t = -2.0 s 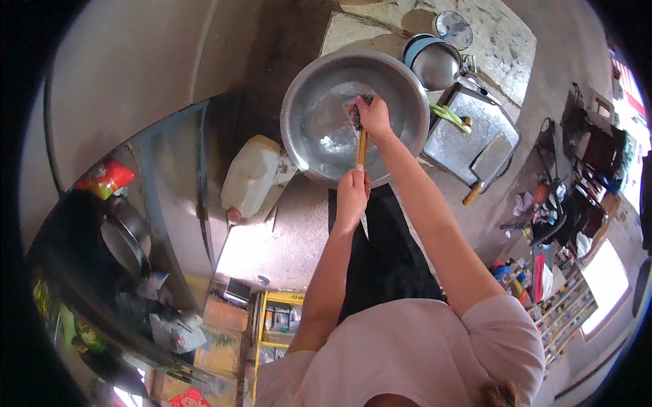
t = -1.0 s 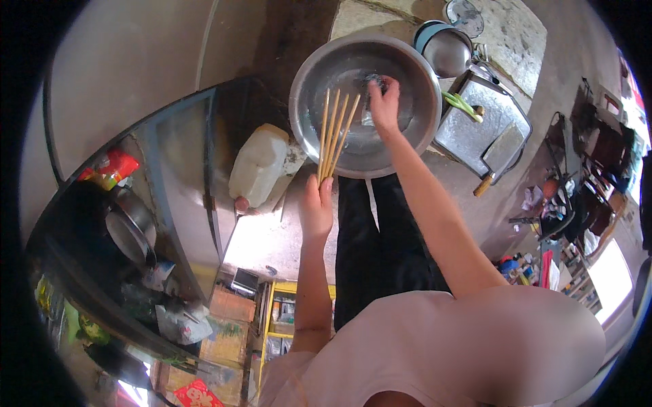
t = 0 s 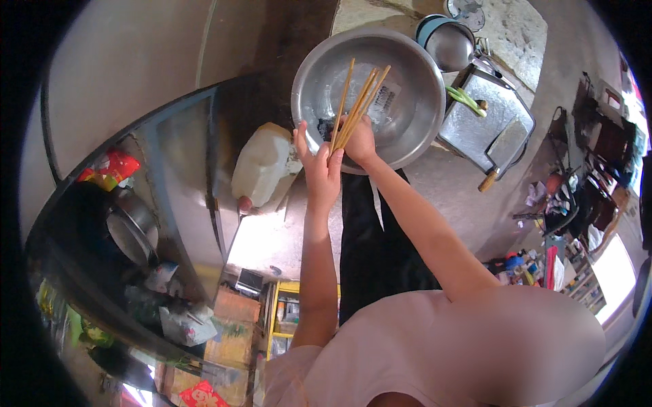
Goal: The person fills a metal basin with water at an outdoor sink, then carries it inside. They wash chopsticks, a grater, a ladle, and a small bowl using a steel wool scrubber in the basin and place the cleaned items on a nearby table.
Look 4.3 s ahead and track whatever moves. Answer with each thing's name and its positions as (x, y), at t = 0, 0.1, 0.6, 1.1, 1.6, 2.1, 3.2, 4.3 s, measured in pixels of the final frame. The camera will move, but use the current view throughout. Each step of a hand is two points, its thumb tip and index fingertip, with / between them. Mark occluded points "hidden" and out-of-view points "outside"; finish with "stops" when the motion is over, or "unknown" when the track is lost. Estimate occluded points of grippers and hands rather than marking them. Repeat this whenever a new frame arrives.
bunch of wooden chopsticks: (354, 112) (353, 111) (349, 111) (351, 93) (356, 95) hidden (374, 106) (361, 130)
steel wool scrubber: (327, 128) (329, 120) (311, 112) (376, 97) (370, 84) (355, 91) (417, 100) (362, 89)
left hand: (337, 149)/(335, 145) (336, 149)/(335, 145) (339, 151)/(333, 147) (350, 133)/(345, 136) (359, 115)/(365, 124) (368, 131)/(375, 151) (336, 93)/(335, 93) (357, 146)/(363, 163)
right hand: (333, 129)/(338, 124) (334, 122)/(340, 119) (316, 123)/(316, 113) (380, 105)/(382, 98) (374, 88)/(377, 86) (355, 95)/(353, 107) (426, 104)/(419, 102) (358, 89)/(354, 99)

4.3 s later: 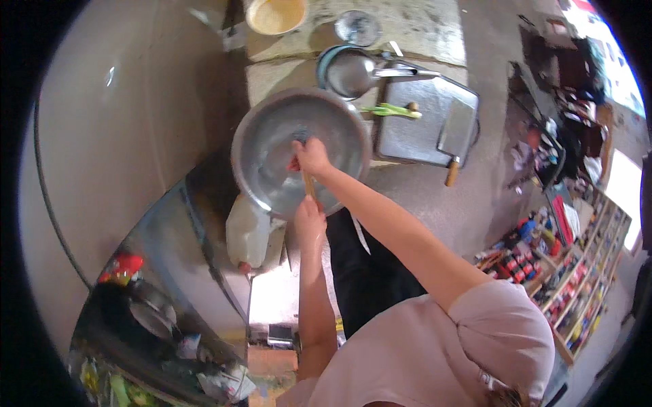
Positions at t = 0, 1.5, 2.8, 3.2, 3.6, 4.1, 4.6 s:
bunch of wooden chopsticks: (308, 180) (411, 18) (408, 31) stops
steel wool scrubber: (302, 139) (298, 144) (296, 126) (305, 147) (303, 161) (325, 142) (310, 147)
left hand: (308, 196)/(319, 208) (316, 165)/(294, 169) (296, 170)/(288, 169) (297, 171)/(293, 165) (298, 169)/(296, 163) (296, 177)/(290, 166) (291, 171)/(283, 165)
right hand: (294, 145)/(294, 154) (406, 26)/(409, 16) (295, 137)/(294, 118) (296, 147)/(295, 137) (291, 157)/(291, 153) (309, 140)/(311, 133) (302, 153)/(294, 150)

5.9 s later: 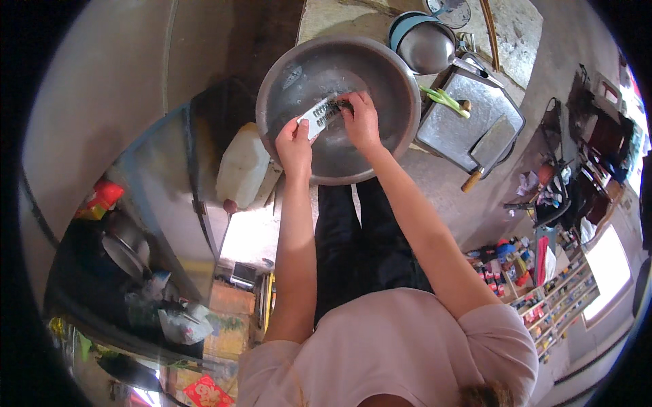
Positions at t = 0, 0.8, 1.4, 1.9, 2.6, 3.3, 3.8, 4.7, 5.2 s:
steel wool scrubber: (343, 104) (355, 91) (344, 95) (358, 90) (332, 121) (356, 92) (348, 102) (361, 98) (335, 110)
small flat metal grater: (321, 115) (326, 106) (328, 113) (324, 109) (322, 107) (310, 107) (318, 110) (322, 114) (330, 119)
left hand: (303, 120)/(307, 115) (316, 124)/(301, 114) (318, 125)/(315, 117) (312, 127)/(306, 119) (313, 127)/(310, 115) (302, 111)/(301, 108) (310, 117)/(308, 113) (318, 116)/(311, 109) (330, 122)/(324, 107)
right hand: (339, 115)/(335, 105) (356, 99)/(357, 87) (336, 100)/(339, 94) (352, 90)/(360, 81) (335, 120)/(341, 113) (352, 95)/(356, 87) (347, 102)/(353, 98) (353, 100)/(361, 93) (336, 103)/(334, 96)

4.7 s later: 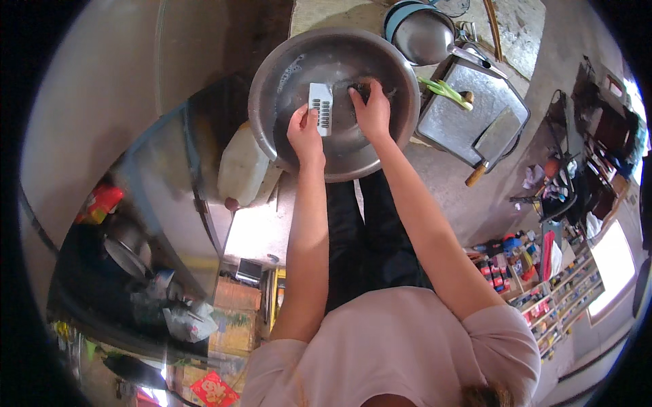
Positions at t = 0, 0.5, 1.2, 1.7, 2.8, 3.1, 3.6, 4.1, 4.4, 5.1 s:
steel wool scrubber: (360, 92) (333, 104) (335, 104) (337, 93) (364, 88) (348, 116) (347, 118) (346, 121) (356, 80) (348, 100)
small flat metal grater: (320, 109) (328, 114) (328, 118) (326, 118) (319, 109) (318, 100) (321, 100) (321, 104) (334, 113) (331, 115)
left hand: (316, 111)/(309, 104) (328, 117)/(322, 102) (329, 118)/(325, 103) (326, 118)/(321, 104) (316, 114)/(317, 106) (317, 107)/(315, 101) (322, 108)/(318, 98) (322, 111)/(318, 101) (331, 118)/(326, 107) (312, 102)/(314, 98)
right hand: (352, 94)/(360, 87) (334, 97)/(331, 90) (332, 100)/(328, 90) (330, 97)/(329, 88) (356, 85)/(363, 80) (340, 112)/(344, 109) (343, 110)/(347, 113) (338, 109)/(346, 115) (346, 78)/(354, 76) (335, 97)/(340, 91)

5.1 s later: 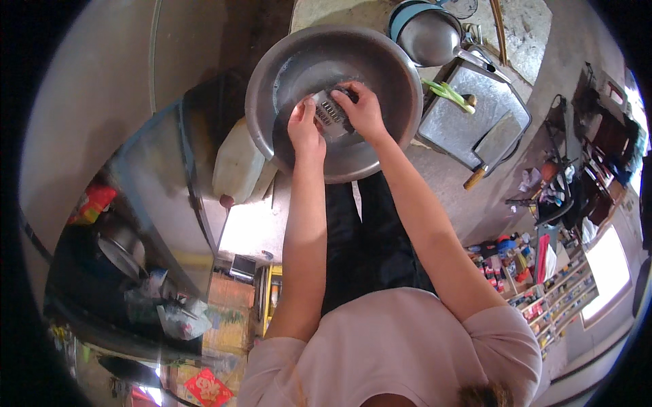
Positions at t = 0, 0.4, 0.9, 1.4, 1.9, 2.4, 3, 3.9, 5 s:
steel wool scrubber: (346, 100) (342, 102) (354, 96) (344, 120) (340, 121) (342, 96) (337, 120) (327, 115) (359, 100)
small flat metal grater: (329, 114) (329, 117) (317, 108) (318, 105) (318, 112) (331, 118) (320, 107) stops
left hand: (310, 101)/(312, 97) (307, 99)/(312, 96) (295, 89)/(299, 87) (298, 85)/(301, 84) (303, 91)/(305, 90) (314, 94)/(317, 93) (304, 95)/(307, 87) (302, 98)/(308, 89) (285, 91)/(308, 74)
right hand: (333, 96)/(339, 90) (330, 101)/(338, 101) (346, 90)/(353, 89) (333, 112)/(344, 110) (328, 111)/(341, 109) (331, 96)/(345, 95) (331, 117)/(335, 109) (326, 117)/(328, 109) (353, 92)/(355, 89)

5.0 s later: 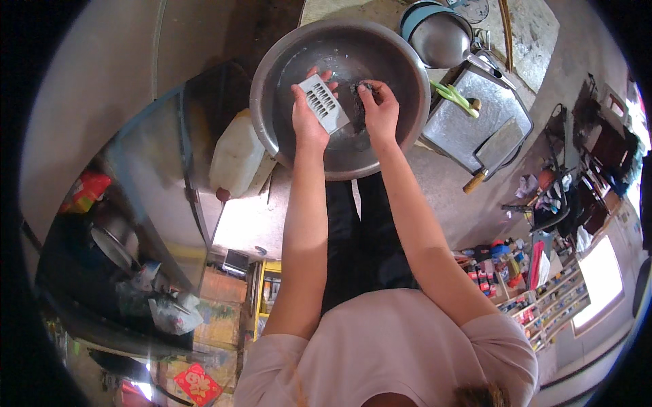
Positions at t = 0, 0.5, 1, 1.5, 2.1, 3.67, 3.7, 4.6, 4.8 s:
steel wool scrubber: (366, 98) (340, 110) (344, 109) (365, 97) (343, 101) (346, 101) (346, 100) (361, 83) (348, 83)
small flat metal grater: (323, 104) (321, 102) (326, 100) (322, 105) (325, 102) (321, 92) (321, 90) (329, 97) (329, 116)
left hand: (292, 83)/(315, 68) (294, 83)/(322, 70) (300, 84)/(327, 73) (298, 84)/(316, 77) (308, 87)/(325, 89) (287, 78)/(309, 61) (286, 78)/(309, 61) (306, 93)/(306, 84) (325, 102)/(320, 100)
right hand: (360, 89)/(362, 86) (333, 112)/(338, 101) (334, 109)/(341, 102) (356, 97)/(364, 92) (336, 101)/(345, 95) (335, 106)/(343, 98) (334, 105)/(341, 98) (352, 83)/(361, 80) (338, 85)/(346, 78)

